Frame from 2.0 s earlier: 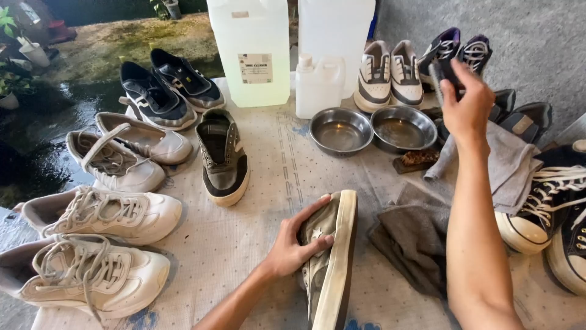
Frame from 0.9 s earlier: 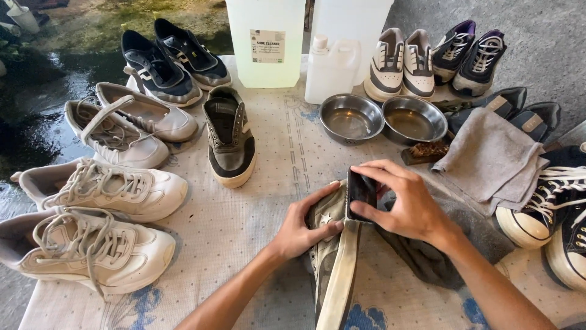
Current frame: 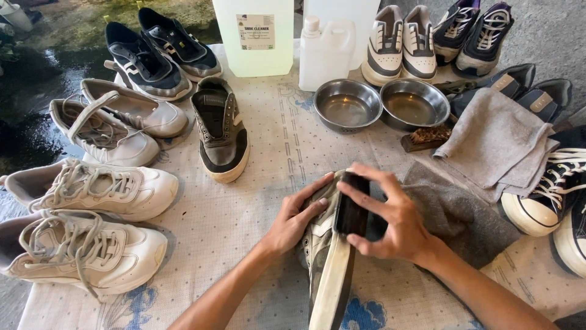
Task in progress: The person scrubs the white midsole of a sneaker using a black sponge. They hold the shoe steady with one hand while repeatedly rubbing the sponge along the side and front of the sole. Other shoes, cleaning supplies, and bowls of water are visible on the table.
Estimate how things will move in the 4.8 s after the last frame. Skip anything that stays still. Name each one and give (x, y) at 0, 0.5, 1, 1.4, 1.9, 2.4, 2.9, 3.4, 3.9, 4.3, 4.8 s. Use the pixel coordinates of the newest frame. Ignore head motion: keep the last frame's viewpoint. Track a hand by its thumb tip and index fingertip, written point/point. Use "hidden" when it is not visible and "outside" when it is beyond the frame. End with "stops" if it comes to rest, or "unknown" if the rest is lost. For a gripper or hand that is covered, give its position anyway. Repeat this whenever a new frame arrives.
black scrubbing brush: (353, 205) (364, 185) (359, 196) (366, 183) (360, 192) (362, 200) (367, 182) (401, 168) (368, 191) (355, 200) (363, 182)
left hand: (331, 205)/(337, 177) (333, 204)/(338, 177) (331, 206)/(337, 178) (331, 207)/(336, 178) (329, 204)/(335, 177) (329, 206)/(336, 178) (328, 204)/(334, 176) (325, 205)/(325, 171) (327, 203)/(333, 170) stops
right hand: (347, 241)/(341, 190) (352, 214)/(348, 172) (350, 225)/(343, 183) (356, 213)/(352, 171) (351, 223)/(346, 181) (358, 237)/(345, 191) (357, 213)/(356, 170) (439, 172)/(393, 149) (363, 223)/(353, 181) (349, 236)/(339, 196) (352, 208)/(348, 175)

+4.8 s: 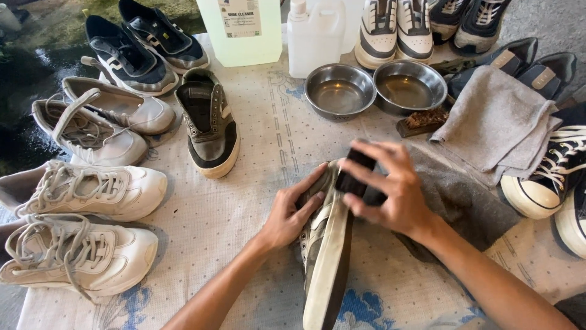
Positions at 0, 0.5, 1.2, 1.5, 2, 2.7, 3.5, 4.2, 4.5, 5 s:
black scrubbing brush: (355, 174) (361, 172) (358, 195) (362, 189) (348, 197) (363, 168) (357, 182) (358, 190) (356, 186) (360, 166)
left hand: (321, 199)/(325, 167) (322, 204)/(325, 171) (322, 201)/(327, 168) (322, 205)/(328, 173) (322, 205)/(328, 172) (322, 204)/(329, 173) (342, 242)/(333, 167) (342, 241)/(333, 180) stops
right hand: (345, 201)/(340, 168) (349, 200)/(344, 169) (348, 231)/(339, 200) (349, 222)/(343, 194) (339, 230)/(330, 195) (353, 192)/(345, 156) (352, 214)/(339, 180) (362, 224)/(343, 183) (362, 218)/(345, 180) (355, 199)/(347, 160)

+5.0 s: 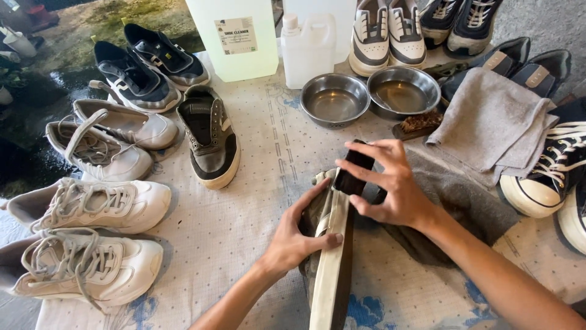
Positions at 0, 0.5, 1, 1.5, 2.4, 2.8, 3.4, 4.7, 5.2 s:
black scrubbing brush: (353, 169) (351, 176) (345, 196) (345, 198) (353, 181) (348, 195) (351, 190) (353, 166) (352, 164)
left hand: (338, 240)/(328, 180) (339, 242)/(327, 179) (338, 241)/(326, 181) (337, 242)/(328, 180) (347, 245)/(331, 181) stops
right hand: (351, 201)/(340, 163) (346, 209)/(336, 170) (347, 226)/(331, 188) (349, 233)/(331, 196) (349, 216)/(335, 182) (352, 230)/(330, 195) (360, 217)/(337, 186) (357, 166)/(338, 158) (354, 161)/(337, 158)

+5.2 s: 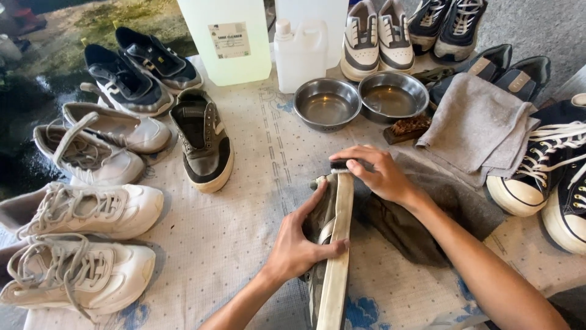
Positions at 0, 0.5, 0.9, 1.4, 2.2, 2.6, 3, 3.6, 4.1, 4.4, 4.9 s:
black scrubbing brush: (346, 166) (350, 165) (356, 181) (357, 178) (357, 177) (351, 210) (356, 188) (355, 187) (347, 206) (349, 193) (351, 207)
left hand: (347, 244)/(323, 179) (345, 243)/(322, 178) (343, 244)/(320, 178) (342, 243)/(320, 179) (339, 243)/(320, 181) (336, 242)/(318, 179) (336, 253)/(320, 179) (337, 260)/(329, 179) (340, 262)/(326, 179) stops
right hand: (348, 163)/(332, 160) (354, 171)/(340, 154) (364, 198)/(343, 170) (358, 209)/(347, 170) (353, 213)/(345, 172) (355, 242)/(338, 205) (349, 222)/(342, 186) (349, 220)/(342, 181) (347, 242)/(335, 204) (351, 233)/(336, 198) (359, 244)/(336, 208)

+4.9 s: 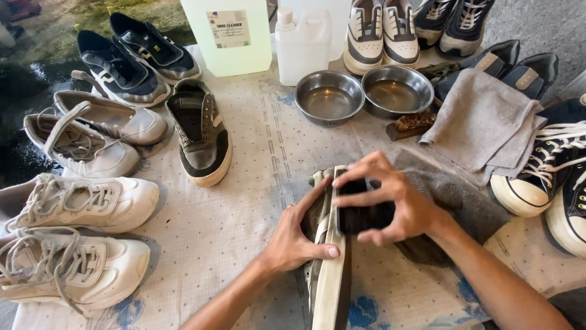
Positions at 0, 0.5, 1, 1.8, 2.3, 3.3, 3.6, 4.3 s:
black scrubbing brush: (353, 205) (359, 170) (355, 174) (351, 162) (348, 161) (362, 164) (367, 170) (367, 160)
left hand: (345, 261)/(331, 176) (348, 264)/(334, 176) (340, 250)/(327, 174) (344, 248)/(330, 175) stops
right hand: (360, 243)/(337, 205) (353, 206)/(348, 169) (350, 207)/(342, 170) (358, 160)/(336, 155) (356, 156)/(332, 158) (364, 177)/(349, 157) (372, 191)/(355, 165) (365, 171)/(357, 153)

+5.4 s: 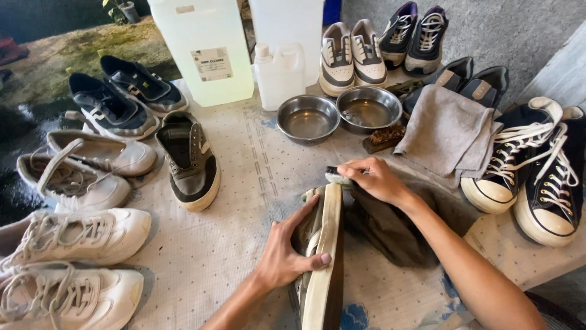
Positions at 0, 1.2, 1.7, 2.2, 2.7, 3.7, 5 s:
right hand: (342, 172)/(335, 171) (348, 159)/(322, 170) (346, 164)/(319, 175) (343, 181)/(325, 174) (340, 175)/(329, 170) (343, 171)/(331, 170) (347, 184)/(337, 170)

